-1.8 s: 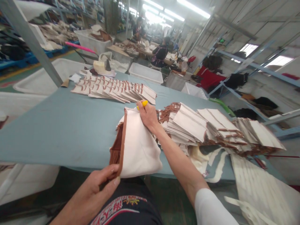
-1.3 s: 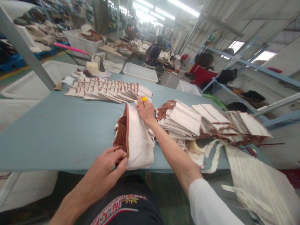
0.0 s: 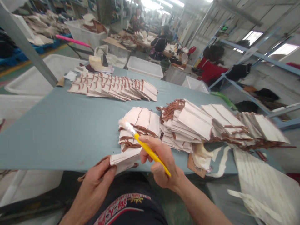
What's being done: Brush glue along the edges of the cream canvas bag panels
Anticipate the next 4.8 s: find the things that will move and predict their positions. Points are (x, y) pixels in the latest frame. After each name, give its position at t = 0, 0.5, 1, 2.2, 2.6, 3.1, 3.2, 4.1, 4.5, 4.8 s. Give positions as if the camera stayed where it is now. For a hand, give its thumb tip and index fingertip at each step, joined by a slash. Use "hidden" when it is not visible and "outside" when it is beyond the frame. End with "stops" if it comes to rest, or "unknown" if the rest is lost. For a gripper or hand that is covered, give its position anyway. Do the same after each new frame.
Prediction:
yellow-handled glue brush: (146, 148) (145, 162) (145, 157) (142, 126) (140, 125) (140, 140) (139, 145) (143, 155) (130, 159) (113, 159)
cream canvas bag panel with brown trim: (123, 161) (120, 148) (119, 143) (127, 155) (127, 158) (123, 157) (122, 155) (122, 152) (113, 149) (110, 146)
left hand: (117, 164)/(123, 163) (115, 160)/(118, 168) (112, 157)/(117, 161) (117, 153)/(123, 156) (120, 153)/(124, 152) (121, 156)/(124, 145) (121, 153)/(122, 143) (115, 152)/(120, 139) (111, 151)/(116, 140) (109, 151)/(111, 149)
right hand: (149, 165)/(133, 145) (146, 156)/(138, 167) (143, 150)/(136, 163) (138, 107)/(139, 127) (135, 107)/(138, 126) (143, 141)/(138, 146) (133, 158)/(132, 151) (135, 167)/(130, 155) (121, 167)/(117, 158) (101, 167)/(100, 159)

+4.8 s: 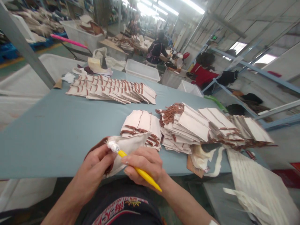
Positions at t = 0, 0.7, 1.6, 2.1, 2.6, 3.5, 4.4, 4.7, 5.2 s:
yellow-handled glue brush: (132, 162) (152, 115) (164, 190) (163, 198) (163, 157) (164, 143) (161, 124) (155, 124) (153, 163)
cream canvas bag panel with brown trim: (123, 150) (136, 143) (126, 154) (133, 162) (133, 175) (139, 177) (137, 154) (135, 151) (124, 169)
left hand: (124, 155)/(123, 153) (119, 159)/(118, 157) (127, 164)/(126, 174) (128, 169)/(127, 177) (132, 165)/(132, 160) (130, 162)/(131, 156) (113, 153)/(116, 145) (125, 164)/(128, 156) (121, 165)/(123, 167)
right hand: (123, 170)/(120, 164) (154, 111)/(146, 113) (150, 202)/(145, 190) (163, 204)/(149, 197) (172, 148)/(155, 155) (161, 134)/(147, 141) (160, 123)/(153, 120) (154, 121)/(147, 119) (148, 170)/(142, 167)

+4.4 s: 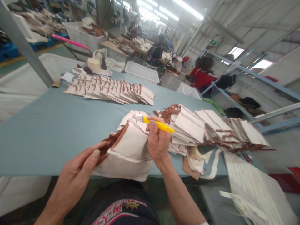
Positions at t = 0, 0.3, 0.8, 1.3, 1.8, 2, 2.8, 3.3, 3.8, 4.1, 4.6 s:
yellow-handled glue brush: (152, 123) (148, 122) (141, 160) (142, 175) (134, 185) (144, 145) (142, 134) (133, 128) (143, 125) (145, 138) (121, 151)
cream canvas bag panel with brown trim: (127, 152) (127, 149) (114, 166) (111, 156) (113, 159) (117, 164) (123, 162) (127, 161) (120, 159) (107, 156) (100, 144)
left hand: (103, 150)/(109, 143) (116, 161)/(121, 154) (112, 163)/(115, 165) (107, 164)/(108, 178) (105, 168)/(103, 183) (106, 163)/(108, 167) (113, 156)/(116, 154) (116, 160)/(114, 155) (109, 154)/(113, 154) (106, 153)/(109, 153) (91, 139)/(99, 129)
right hand: (152, 121)/(145, 119) (146, 119)/(140, 118) (135, 166)/(130, 163) (117, 186)/(121, 180) (122, 185)/(118, 189) (149, 142)/(140, 150) (134, 133)/(126, 136) (128, 131)/(123, 132) (137, 124)/(130, 123) (132, 143)/(130, 143) (98, 162)/(102, 151)

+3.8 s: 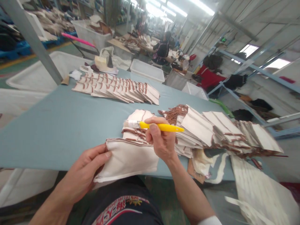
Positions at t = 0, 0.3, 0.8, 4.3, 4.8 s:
yellow-handled glue brush: (152, 127) (154, 140) (128, 152) (152, 118) (154, 116)
cream canvas bag panel with brown trim: (127, 160) (115, 157) (108, 143) hidden hidden
left hand: (117, 155)/(121, 155) (114, 154)/(117, 153) (99, 139)/(106, 129) unknown
right hand: (146, 126)/(139, 124) (140, 145)/(138, 144) (105, 162)/(110, 151) (146, 121)/(148, 120) (152, 122)/(149, 119)

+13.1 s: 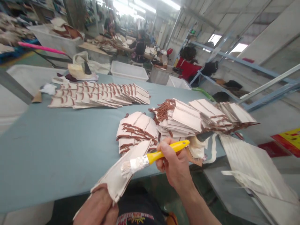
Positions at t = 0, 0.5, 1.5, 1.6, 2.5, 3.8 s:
yellow-handled glue brush: (154, 157) (118, 160) (132, 161) (137, 161) (136, 154) (133, 148)
cream canvas bag panel with brown trim: (130, 162) (81, 164) (101, 161) (101, 162) (100, 168) (97, 168)
right hand: (160, 141)/(158, 153) (119, 142)/(125, 154) (128, 148)/(136, 157) (132, 149)/(139, 158) (123, 149)/(134, 154) (135, 137)/(138, 143)

